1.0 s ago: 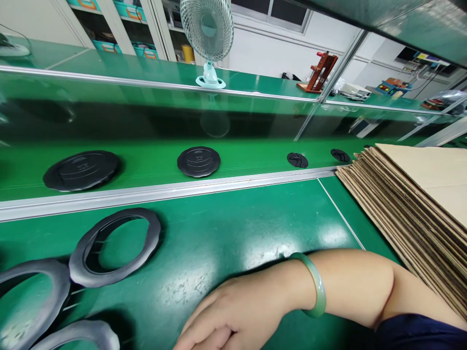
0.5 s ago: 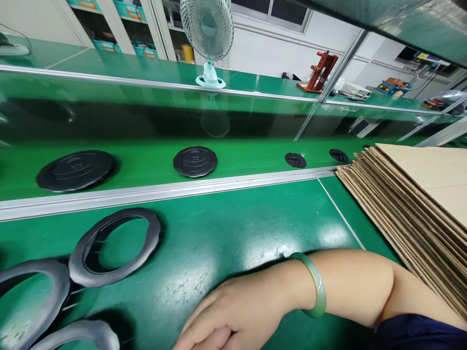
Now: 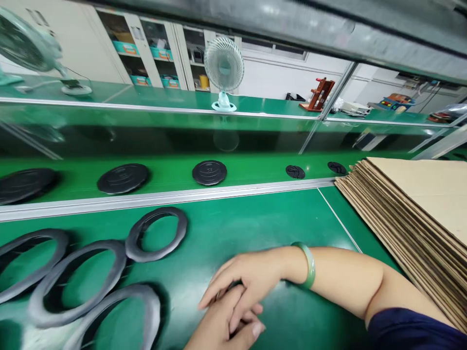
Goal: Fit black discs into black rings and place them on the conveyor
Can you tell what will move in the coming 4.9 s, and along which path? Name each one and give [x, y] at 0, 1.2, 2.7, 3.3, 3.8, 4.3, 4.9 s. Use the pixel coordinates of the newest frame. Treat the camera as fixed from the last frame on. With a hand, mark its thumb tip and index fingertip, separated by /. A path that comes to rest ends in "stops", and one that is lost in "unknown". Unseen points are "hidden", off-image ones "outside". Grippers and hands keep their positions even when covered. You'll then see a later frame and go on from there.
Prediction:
black plastic ring: [156, 233] [278, 346] [238, 276] [230, 256] [244, 272] stops
black plastic disc: [295, 172] [295, 172] [246, 219] [262, 250] [251, 281] stops
right hand: [235, 331]/[199, 312] [316, 176]/[318, 173] [252, 221]/[252, 221] [258, 252]/[259, 244] [255, 273]/[256, 271] [248, 285]/[250, 282] [251, 288]/[251, 284]

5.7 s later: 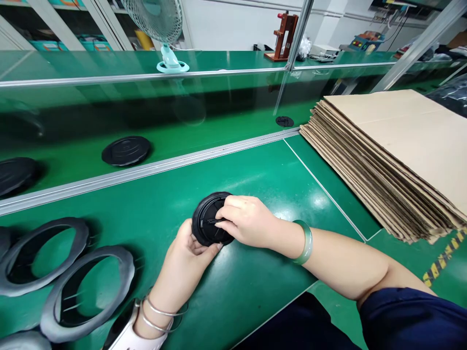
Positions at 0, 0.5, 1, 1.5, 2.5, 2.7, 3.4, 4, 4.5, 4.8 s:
black plastic ring: [215, 220] [214, 220] [213, 232] [193, 256] [207, 213] [196, 202] [129, 130] stops
black plastic ring: [88, 294] [88, 294] [88, 294] [88, 294] [196, 255] [206, 256] [190, 223] [190, 219] [193, 224] [190, 220]
black plastic disc: [216, 221] [215, 221] [213, 232] [193, 256] [207, 213] [196, 202] [129, 130] stops
black plastic disc: [285, 122] [285, 122] [285, 122] [285, 122] [285, 122] [285, 122] [285, 122] [254, 116] hidden [125, 271]
left hand: [224, 240]/[210, 222] [224, 238]/[208, 221] [225, 238]/[208, 214] [226, 242]/[213, 215] [170, 264]/[184, 225] [183, 254]/[196, 232] [159, 228]/[166, 212] [169, 238]/[173, 212] [196, 250]/[188, 233] [197, 244]/[181, 221]
right hand: [217, 223]/[219, 221] [219, 219]/[209, 212] [220, 204]/[223, 201] [214, 232]/[216, 208] [233, 181]/[229, 174] [232, 174]/[227, 175] [244, 127]/[239, 120] [268, 119]/[267, 120] [189, 219]/[188, 215] [186, 227]/[185, 221]

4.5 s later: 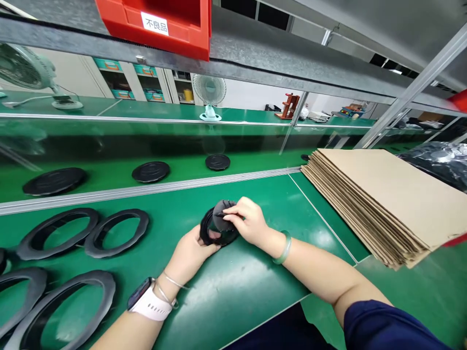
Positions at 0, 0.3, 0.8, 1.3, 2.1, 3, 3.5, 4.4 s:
black plastic disc: [224, 216] [219, 222] [219, 221] [219, 222] [220, 223] [221, 224] [218, 220] [223, 226]
left hand: [223, 244]/[217, 232] [224, 239]/[212, 223] [224, 239]/[212, 223] [224, 239]/[212, 224] [225, 240]/[212, 226] [226, 241]/[213, 228] [223, 237]/[210, 221] [226, 236]/[217, 223]
right hand: [227, 215]/[225, 214] [221, 223]/[219, 220] [224, 224]/[217, 224] [220, 224]/[218, 224] [221, 224]/[216, 216] [222, 226]/[215, 216] [227, 211]/[224, 198] [220, 229]/[222, 213]

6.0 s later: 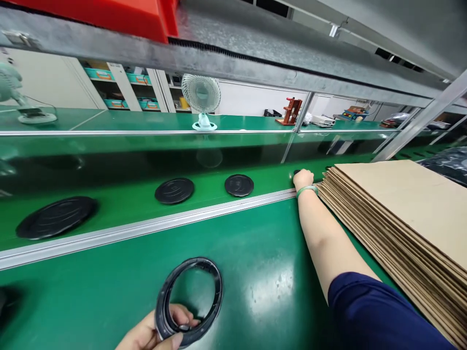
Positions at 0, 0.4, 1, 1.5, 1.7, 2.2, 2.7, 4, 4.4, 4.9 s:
black plastic ring: hidden [200, 299] [189, 317] [200, 304] [210, 304] [216, 309] [217, 315] [215, 305] [216, 311] [237, 257]
black plastic disc: [298, 174] [288, 194] [249, 274] [246, 275] [232, 338] [218, 347] [218, 344] [217, 317] [218, 326] [237, 261]

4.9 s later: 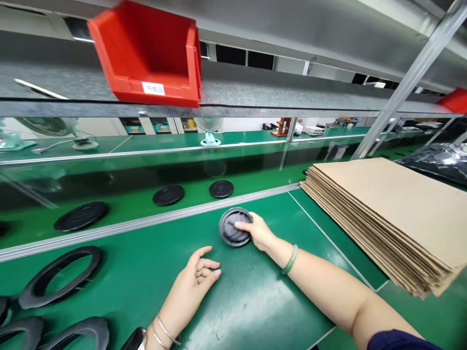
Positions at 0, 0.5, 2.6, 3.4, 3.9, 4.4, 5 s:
black plastic ring: [236, 227] [247, 184] [241, 183] stops
black plastic ring: [73, 338] [73, 338] hidden [217, 255] [217, 253] [218, 254] [217, 249]
black plastic disc: [236, 227] [247, 184] [241, 183] stops
black plastic disc: hidden [300, 176] [279, 174] [213, 260] [216, 252] [219, 251] [217, 248]
left hand: [219, 268]/[212, 251] [218, 279]/[219, 262] unknown
right hand: [236, 221]/[240, 214] [254, 187]/[251, 181] [280, 170]/[281, 171] [220, 254]/[219, 252] [222, 256]/[221, 257] [220, 256]/[218, 254] [227, 240]/[225, 226]

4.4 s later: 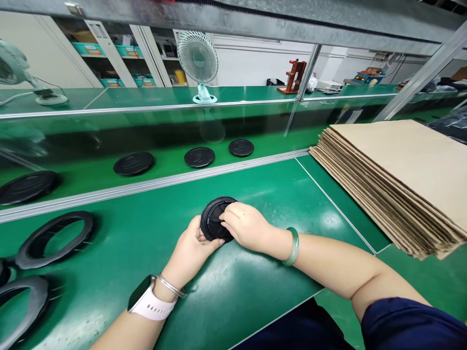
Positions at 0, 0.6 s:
right hand: [223, 223]/[220, 220] [229, 207]/[227, 193]

